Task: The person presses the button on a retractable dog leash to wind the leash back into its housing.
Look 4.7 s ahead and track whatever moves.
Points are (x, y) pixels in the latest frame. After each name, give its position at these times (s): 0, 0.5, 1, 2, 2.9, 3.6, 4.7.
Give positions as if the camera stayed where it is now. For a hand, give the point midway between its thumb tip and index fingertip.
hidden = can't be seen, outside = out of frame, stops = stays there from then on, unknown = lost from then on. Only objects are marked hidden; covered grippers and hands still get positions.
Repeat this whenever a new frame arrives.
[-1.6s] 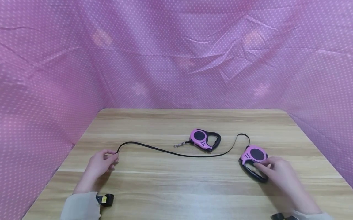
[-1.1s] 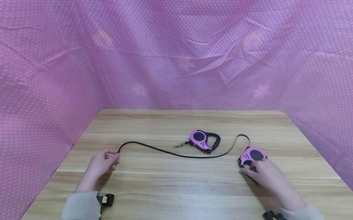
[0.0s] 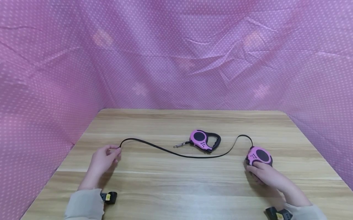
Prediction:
pink and black retractable dog leash: (260, 157) (261, 153) (260, 147) (273, 144) (278, 145) (272, 147) (267, 146)
left hand: (118, 148) (119, 147) (120, 143) (94, 140) (87, 142) (96, 140) (100, 139)
right hand: (247, 170) (254, 161) (261, 153) (267, 144) (275, 145) (270, 145) (266, 146)

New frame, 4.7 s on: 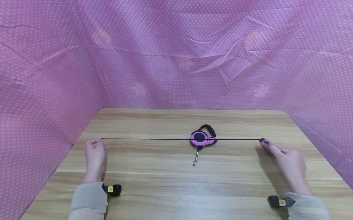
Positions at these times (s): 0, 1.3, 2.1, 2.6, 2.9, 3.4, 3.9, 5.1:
pink and black retractable dog leash: (268, 146) (262, 146) (256, 146) (254, 147) (253, 147) (250, 147) (247, 148) (240, 149)
left hand: (99, 139) (102, 139) (104, 140) (105, 139) (106, 139) stops
right hand: (266, 146) (261, 148) (256, 148) (254, 150) (253, 151) (250, 147) (248, 149) (239, 148)

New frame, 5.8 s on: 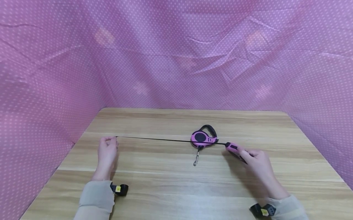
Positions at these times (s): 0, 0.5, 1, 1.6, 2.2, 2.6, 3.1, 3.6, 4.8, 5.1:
pink and black retractable dog leash: (234, 150) (231, 151) (226, 151) (221, 152) (217, 152) (215, 152) (213, 150) stops
left hand: (111, 138) (112, 137) (113, 137) (114, 137) (115, 138) (116, 138) (119, 138) (122, 138) (133, 143) (136, 147)
right hand: (236, 153) (234, 156) (229, 157) (223, 156) (221, 157) (216, 152) (215, 153) (212, 151) (218, 154) (219, 154)

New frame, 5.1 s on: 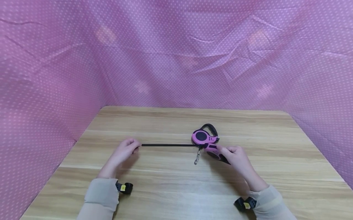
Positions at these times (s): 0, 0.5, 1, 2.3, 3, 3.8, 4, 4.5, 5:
left hand: (137, 146) (140, 151) (145, 152) (151, 151) (155, 152) (160, 152) (161, 152) (163, 152) (166, 152)

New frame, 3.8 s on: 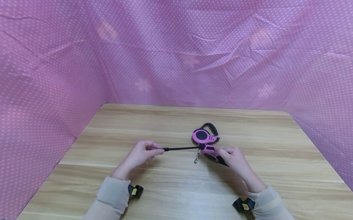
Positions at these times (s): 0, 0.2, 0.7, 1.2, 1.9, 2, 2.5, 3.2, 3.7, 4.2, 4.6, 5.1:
left hand: (160, 151) (161, 151) (164, 151) (166, 151) (169, 150) (169, 150) (171, 150) (176, 150) (179, 150) (180, 149) (182, 149) (184, 150)

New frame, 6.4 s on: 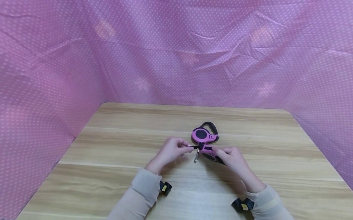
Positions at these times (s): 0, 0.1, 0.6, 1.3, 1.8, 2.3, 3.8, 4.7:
pink and black retractable dog leash: (210, 152) (210, 152) (209, 150) (211, 148) (210, 150) (204, 155) (189, 164) (192, 161)
left hand: (190, 148) (191, 149) (190, 145) (189, 144) (191, 146) (178, 153) (164, 153) (164, 154)
right hand: (215, 155) (215, 155) (216, 157) (214, 159) (214, 164) (208, 170) (193, 180) (198, 177)

